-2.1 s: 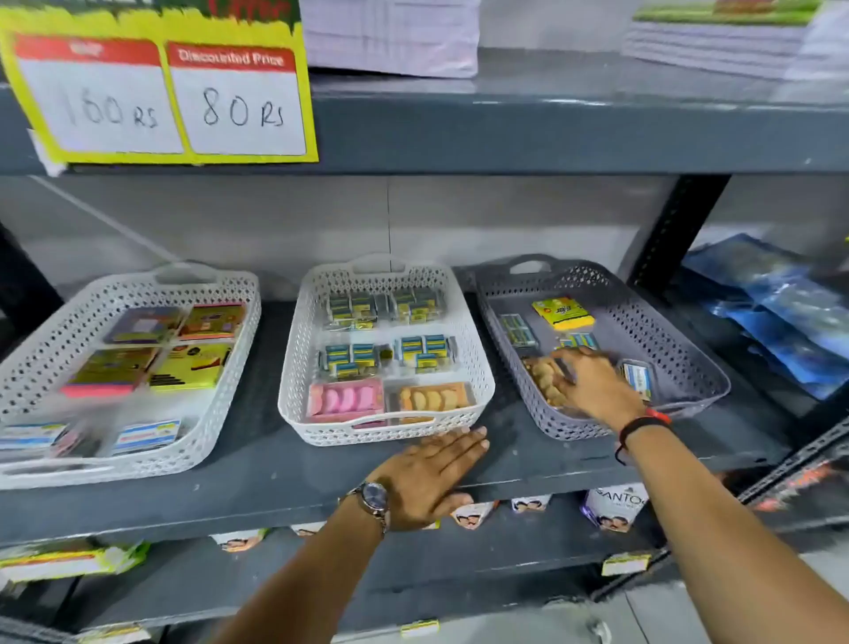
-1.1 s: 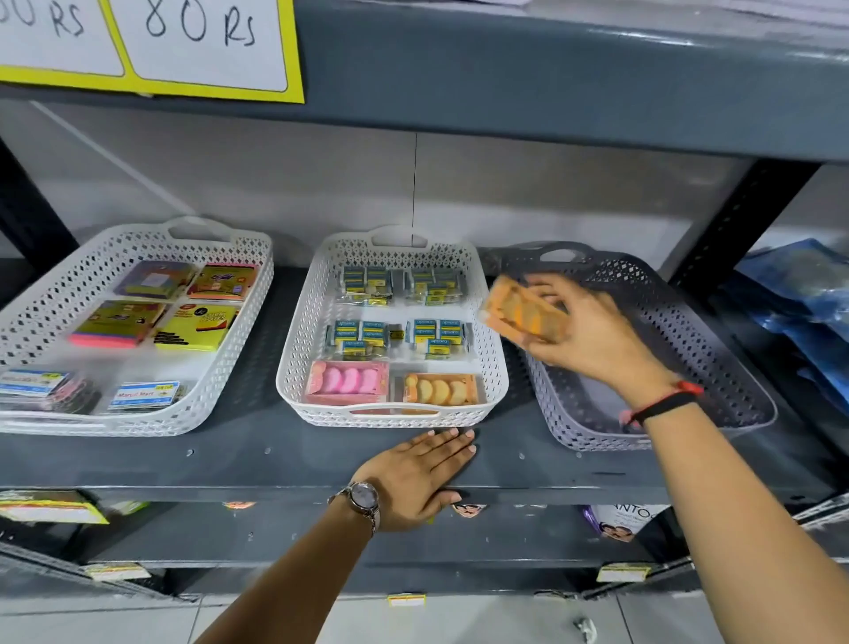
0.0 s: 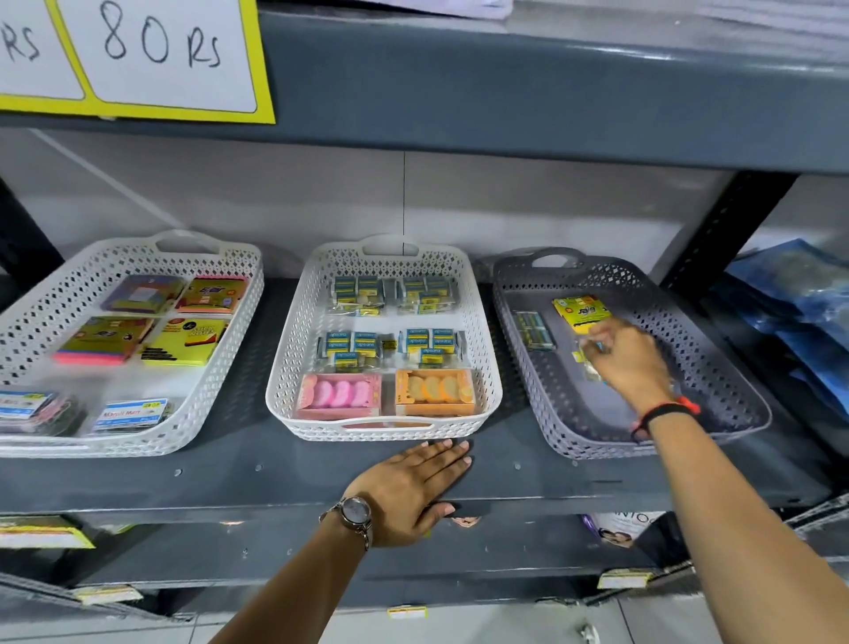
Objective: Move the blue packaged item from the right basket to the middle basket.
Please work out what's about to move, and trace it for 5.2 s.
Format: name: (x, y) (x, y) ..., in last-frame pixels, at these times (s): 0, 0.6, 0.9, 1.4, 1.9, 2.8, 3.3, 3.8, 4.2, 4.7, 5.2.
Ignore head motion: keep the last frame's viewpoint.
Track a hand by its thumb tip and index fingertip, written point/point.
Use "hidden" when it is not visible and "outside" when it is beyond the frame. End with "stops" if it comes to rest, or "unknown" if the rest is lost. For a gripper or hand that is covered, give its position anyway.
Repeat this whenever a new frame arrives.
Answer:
blue and yellow eraser pack: (589, 355) (594, 352) (576, 300) (440, 330) (428, 339) stops
blue and yellow eraser pack: (533, 331) (533, 331) (533, 331) (533, 331) (533, 331) (530, 325) (530, 331) (542, 307) (401, 299) (352, 340) (357, 340)
left hand: (453, 495)/(472, 444) (452, 496)/(469, 446) (451, 493)/(468, 446) (452, 494)/(469, 446) (453, 494)/(470, 445) (449, 502)/(466, 453) (451, 493)/(469, 444) (452, 493)/(470, 444) (450, 494)/(467, 446) (451, 514)/(463, 463) (450, 506)/(465, 457)
right hand: (583, 342)/(587, 335) (579, 363)/(620, 349) (562, 319)/(580, 300) (449, 350)/(436, 304) (440, 359)/(425, 314) (536, 340)/(540, 339) (534, 339)/(539, 341) (529, 324)/(548, 323) (409, 327)/(395, 284) (365, 357)/(352, 329) (377, 361)/(363, 325)

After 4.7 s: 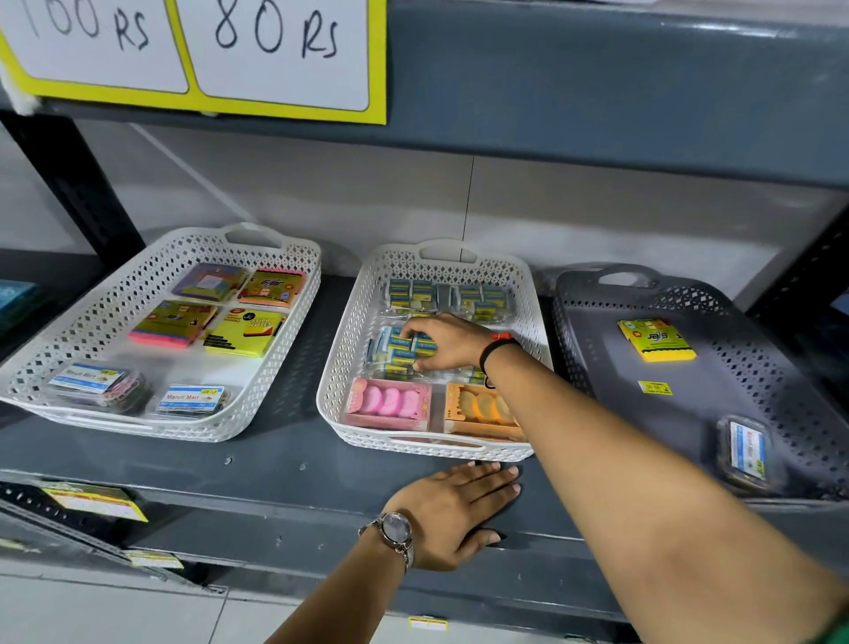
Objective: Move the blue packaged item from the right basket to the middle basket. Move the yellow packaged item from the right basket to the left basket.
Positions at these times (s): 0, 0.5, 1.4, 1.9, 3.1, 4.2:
yellow sticky note pack: (657, 340) (657, 340) (655, 332) (661, 347) (659, 380) (517, 331)
left hand: (494, 543)/(511, 490) (494, 535)/(514, 484) (496, 546)/(516, 494) (509, 520)/(514, 490) (498, 533)/(513, 486) (375, 517)/(357, 478)
right hand: (416, 364)/(404, 334) (427, 370)/(415, 331) (633, 333)/(647, 323) (667, 372)/(645, 355) (658, 418)/(655, 351) (523, 320)/(509, 279)

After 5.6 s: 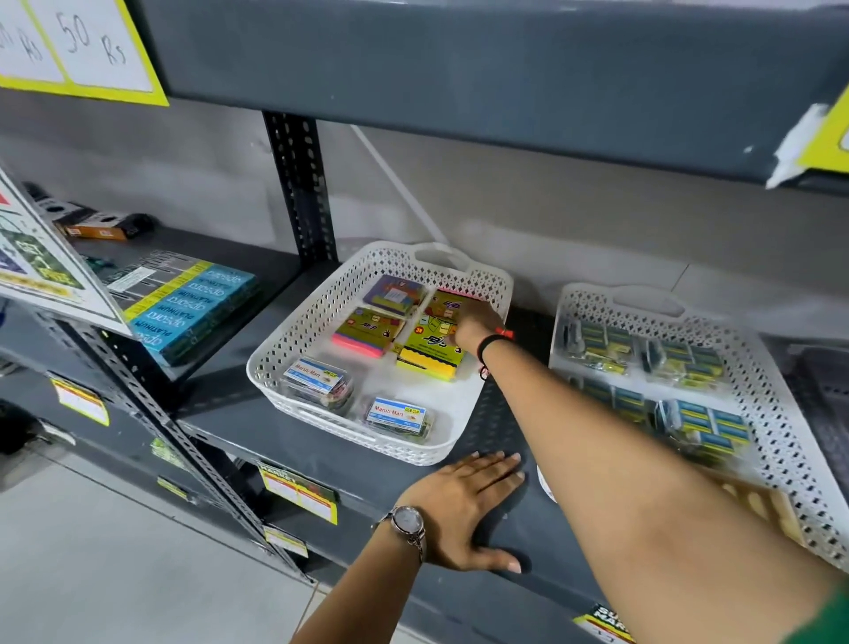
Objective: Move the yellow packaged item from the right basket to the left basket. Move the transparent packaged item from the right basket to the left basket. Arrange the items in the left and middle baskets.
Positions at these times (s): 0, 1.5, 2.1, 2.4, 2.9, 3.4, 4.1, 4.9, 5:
clear plastic box with label: outside outside outside outside (649, 365) (404, 384) (394, 404) (401, 404) (401, 408)
left hand: (518, 554)/(521, 458) outside/(837, 638) outside outside/(817, 617) (524, 585)/(532, 504) (501, 561)/(513, 480) (501, 561)/(513, 478) (431, 459)/(439, 433) (382, 389)/(394, 366)
right hand: (446, 336)/(458, 327) outside outside outside (614, 380)/(614, 331) (392, 409)/(403, 370) (386, 419)/(393, 379) (422, 396)/(410, 379) (413, 401)/(412, 387)

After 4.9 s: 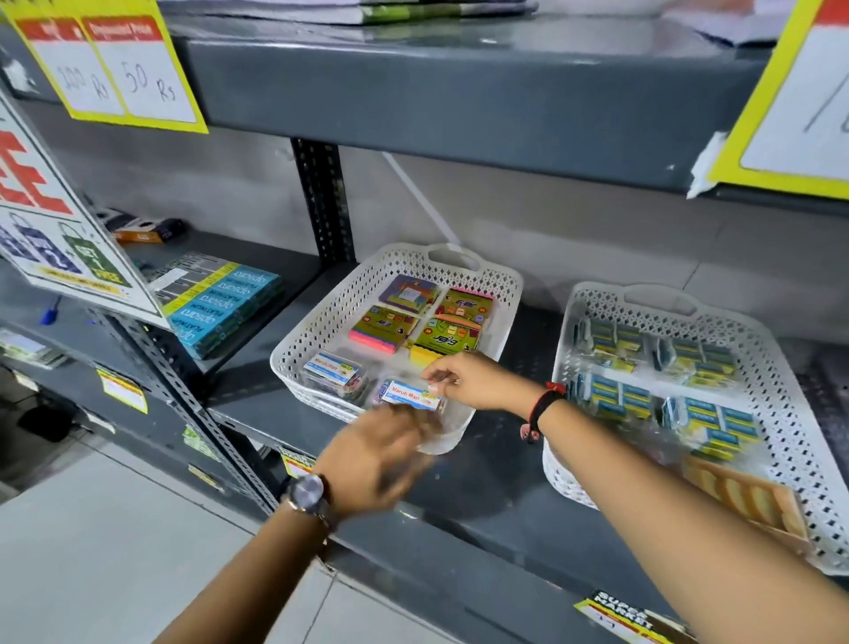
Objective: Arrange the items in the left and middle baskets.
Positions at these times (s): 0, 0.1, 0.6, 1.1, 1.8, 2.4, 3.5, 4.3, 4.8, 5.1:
blue and yellow eraser pack: (712, 424) (712, 424) (712, 424) (712, 424) (712, 424) (712, 424) (712, 424) (723, 433) (726, 430) (742, 431)
blue and yellow eraser pack: (616, 398) (616, 398) (616, 398) (616, 398) (616, 398) hidden (642, 406) (675, 409) stops
left hand: (436, 445)/(445, 422) (393, 381)/(405, 360) (384, 374)/(404, 371) (395, 348)/(407, 349) (416, 354)/(425, 338) (451, 322)/(450, 311) (593, 412)/(606, 372) (686, 445)/(695, 391) (686, 428)/(701, 385) (719, 486)/(721, 450)
right hand: (431, 389)/(421, 373) (423, 393)/(423, 381) (448, 395)/(450, 402) (448, 359)/(461, 364) (459, 354)/(456, 363) (555, 328)/(550, 309) (641, 431)/(626, 378) (748, 465)/(729, 400) (758, 462)/(737, 396) (770, 521)/(751, 466)

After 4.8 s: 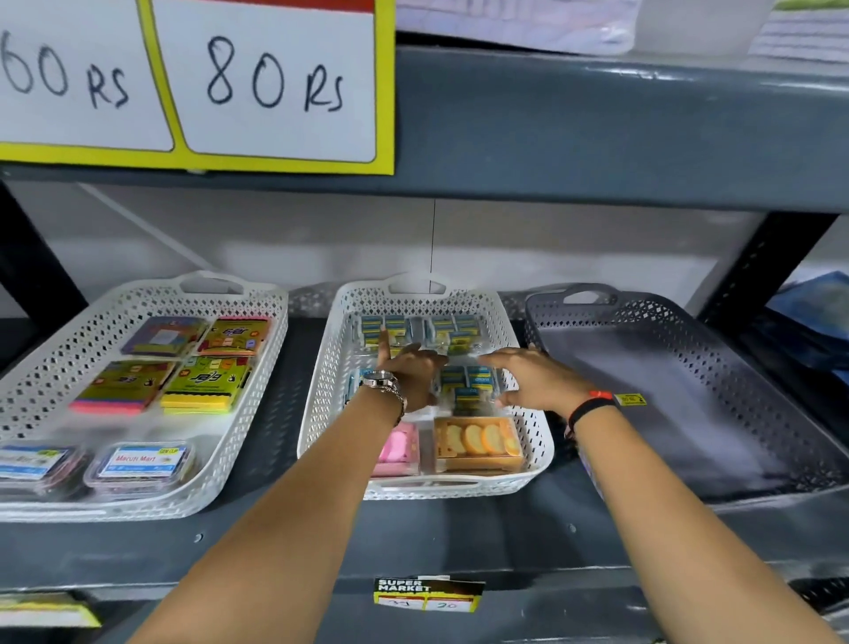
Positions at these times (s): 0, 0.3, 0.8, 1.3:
left hand: (443, 392)/(450, 351) (462, 435)/(467, 402) (461, 464)/(468, 408) (461, 435)/(466, 387)
right hand: (495, 401)/(474, 353) (499, 449)/(488, 408) (510, 463)/(488, 430) (511, 459)/(488, 394)

